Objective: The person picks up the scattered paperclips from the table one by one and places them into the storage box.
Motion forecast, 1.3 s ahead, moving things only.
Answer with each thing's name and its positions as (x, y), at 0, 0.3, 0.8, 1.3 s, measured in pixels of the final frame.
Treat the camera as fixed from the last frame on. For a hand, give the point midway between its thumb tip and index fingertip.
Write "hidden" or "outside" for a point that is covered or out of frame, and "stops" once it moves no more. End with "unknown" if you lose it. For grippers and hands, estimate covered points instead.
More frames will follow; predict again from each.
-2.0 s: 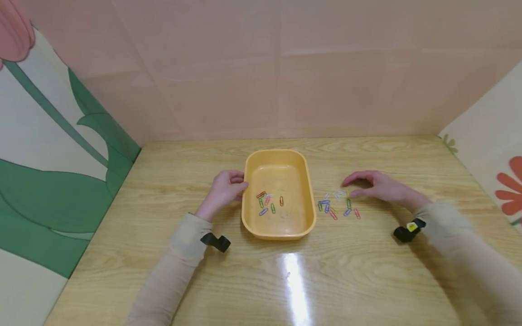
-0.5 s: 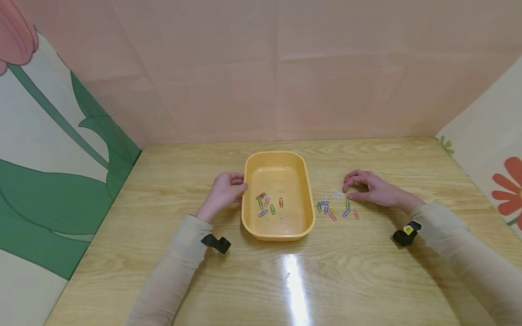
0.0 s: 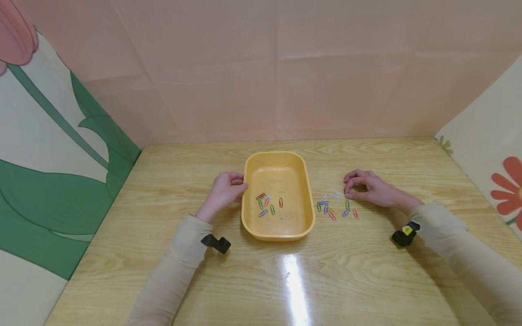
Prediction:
yellow paperclip: (346, 195) (346, 195) (342, 183) hidden
right hand: (357, 195) (357, 195) (353, 179) unknown

